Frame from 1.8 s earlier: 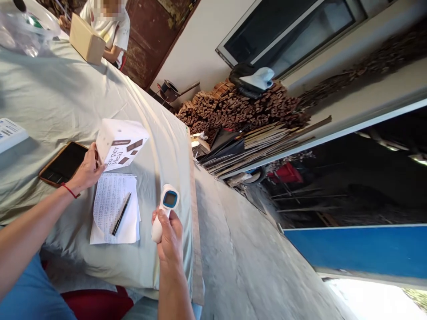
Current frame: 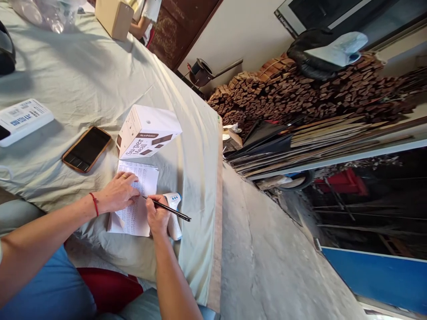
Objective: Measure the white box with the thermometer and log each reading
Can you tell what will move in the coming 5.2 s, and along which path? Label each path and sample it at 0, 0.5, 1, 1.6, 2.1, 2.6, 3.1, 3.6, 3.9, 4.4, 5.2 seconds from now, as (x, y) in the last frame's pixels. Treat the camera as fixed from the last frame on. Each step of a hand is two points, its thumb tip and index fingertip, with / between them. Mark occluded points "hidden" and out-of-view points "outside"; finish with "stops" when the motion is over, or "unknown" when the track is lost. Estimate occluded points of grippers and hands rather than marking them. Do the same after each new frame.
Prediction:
white Super Meal box: (147, 132) (147, 132) (147, 132) (147, 132) (147, 132) (147, 132) (147, 132) (147, 132) (146, 130) (155, 148) (154, 151)
white and blue infrared thermometer: (173, 212) (173, 212) (173, 212) (173, 212) (173, 212) (173, 212) (173, 212) (173, 212) (176, 207) (202, 190) (175, 167)
black pen: (167, 208) (165, 208) (166, 208) (167, 209) (166, 208) (167, 209) (166, 209) (146, 219) (139, 225) stops
left hand: (134, 199)/(136, 199) (133, 199)/(136, 198) (133, 199)/(136, 199) (133, 200)/(135, 198) (133, 200)/(136, 198) (133, 200)/(136, 198) (133, 200)/(136, 198) (126, 162)/(123, 154) (129, 154)/(122, 129) (138, 155)/(136, 153) (140, 161)/(139, 158)
right hand: (150, 199)/(148, 200) (149, 198)/(147, 200) (150, 198)/(148, 200) (151, 198)/(149, 200) (151, 198)/(149, 200) (151, 198)/(149, 201) (152, 198)/(149, 200) (154, 209)/(145, 196) (162, 208)/(168, 197) (185, 185)/(175, 178) (167, 162)/(163, 165)

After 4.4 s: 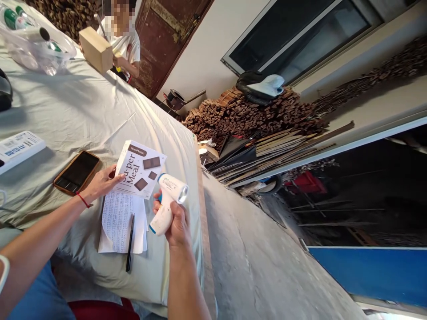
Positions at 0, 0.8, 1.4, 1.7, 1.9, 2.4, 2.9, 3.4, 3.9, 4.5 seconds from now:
white Super Meal box: (140, 169) (140, 172) (140, 163) (132, 154) stops
white and blue infrared thermometer: (167, 202) (153, 186) (158, 205) (168, 223) (165, 218) (166, 223) stops
black pen: (130, 243) (130, 243) (130, 243) (130, 243) (130, 243) (130, 243) (155, 235) (158, 219) (155, 223) (155, 223)
left hand: (126, 176)/(125, 174) (128, 181)/(128, 178) (123, 176)/(116, 159) (114, 173)/(110, 155) (114, 175)/(110, 163) (123, 214)/(126, 210) (123, 217)/(127, 214) (125, 217)/(126, 217) stops
right hand: (167, 200)/(159, 194) (151, 181)/(148, 184) (156, 198)/(148, 199) (164, 218)/(152, 216) (157, 222)/(159, 222) (143, 223)/(145, 223) (150, 218)/(148, 210) (138, 216)/(137, 218) stops

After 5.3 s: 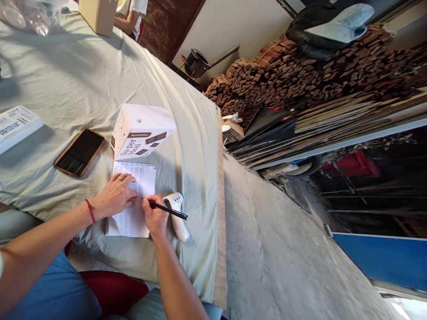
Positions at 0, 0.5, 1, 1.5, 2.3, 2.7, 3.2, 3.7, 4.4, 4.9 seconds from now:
white Super Meal box: (141, 132) (141, 132) (141, 132) (140, 132) (148, 151) (148, 152) (148, 152) (139, 131) (143, 131) (143, 131)
white and blue infrared thermometer: (177, 213) (177, 213) (177, 213) (177, 213) (170, 174) (165, 170) (164, 176) (175, 201) (171, 208) (171, 208)
black pen: (165, 209) (167, 209) (170, 214) (137, 230) (137, 230) (137, 230) (137, 230) (137, 230) (137, 230) (153, 223)
left hand: (131, 200)/(132, 200) (131, 200)/(132, 200) (131, 192)/(128, 194) (125, 156)/(117, 130) (132, 160)/(133, 156) (133, 164)/(133, 155) (132, 168)/(133, 151) (122, 154)/(113, 129) (131, 203)/(132, 190) (125, 201)/(132, 186)
right hand: (146, 198)/(145, 202) (148, 199)/(147, 202) (151, 198)/(149, 200) (157, 213)/(146, 200) (169, 170)/(159, 167) (162, 166)/(155, 167) (159, 170)/(156, 177) (169, 197)/(165, 202) (147, 210)/(149, 209) (153, 207)/(154, 197)

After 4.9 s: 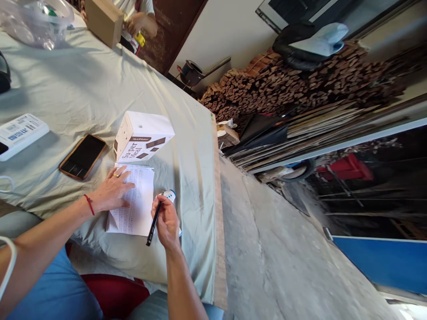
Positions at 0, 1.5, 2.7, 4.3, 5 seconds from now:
white Super Meal box: (143, 136) (143, 136) (143, 136) hidden (149, 153)
white and blue infrared thermometer: (170, 203) (170, 203) (170, 203) (167, 205) (165, 169)
black pen: (154, 222) (163, 209) (165, 210) (135, 232) (135, 232)
left hand: (126, 203)/(133, 189) (128, 204)/(131, 206) (128, 203)/(131, 205) unknown
right hand: (154, 208)/(154, 198) (145, 201)/(143, 203) (146, 202)/(144, 203) (163, 210)/(169, 204) (162, 169)/(156, 169)

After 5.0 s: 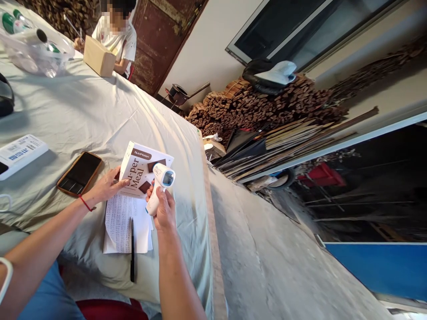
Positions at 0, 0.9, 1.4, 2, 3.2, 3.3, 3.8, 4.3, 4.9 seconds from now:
white Super Meal box: (144, 170) (146, 170) (135, 153) (139, 153) stops
white and blue infrared thermometer: (159, 187) (164, 200) (171, 227) (165, 223) (161, 213) stops
black pen: (132, 250) (132, 250) (132, 250) (132, 250) (149, 239) (154, 242) (159, 235) (159, 232) (158, 231)
left hand: (132, 181)/(130, 176) (130, 185)/(123, 163) (119, 174)/(112, 150) (127, 202)/(128, 195) (126, 213)/(132, 201) (127, 213)/(132, 202) stops
right hand: (157, 185)/(151, 185) (160, 196)/(156, 198) (166, 224)/(160, 225) (156, 226)/(159, 222) (151, 227)/(149, 218) (151, 225)/(152, 216) (142, 221)/(141, 221) stops

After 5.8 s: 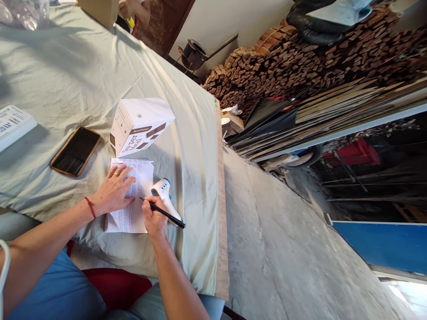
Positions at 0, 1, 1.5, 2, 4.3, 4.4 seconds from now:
white and blue infrared thermometer: (165, 196) (165, 196) (165, 196) (165, 196) (172, 198) (173, 205)
black pen: (163, 212) (163, 213) (165, 214) (157, 226) (142, 233) (142, 233)
left hand: (131, 196)/(133, 184) (131, 196)/(133, 184) (131, 196)/(132, 183) (121, 167)/(120, 158) unknown
right hand: (146, 200)/(143, 203) (146, 200)/(143, 203) (148, 200)/(145, 203) (150, 207)/(144, 200) (165, 198)/(164, 199) (165, 206)/(165, 207)

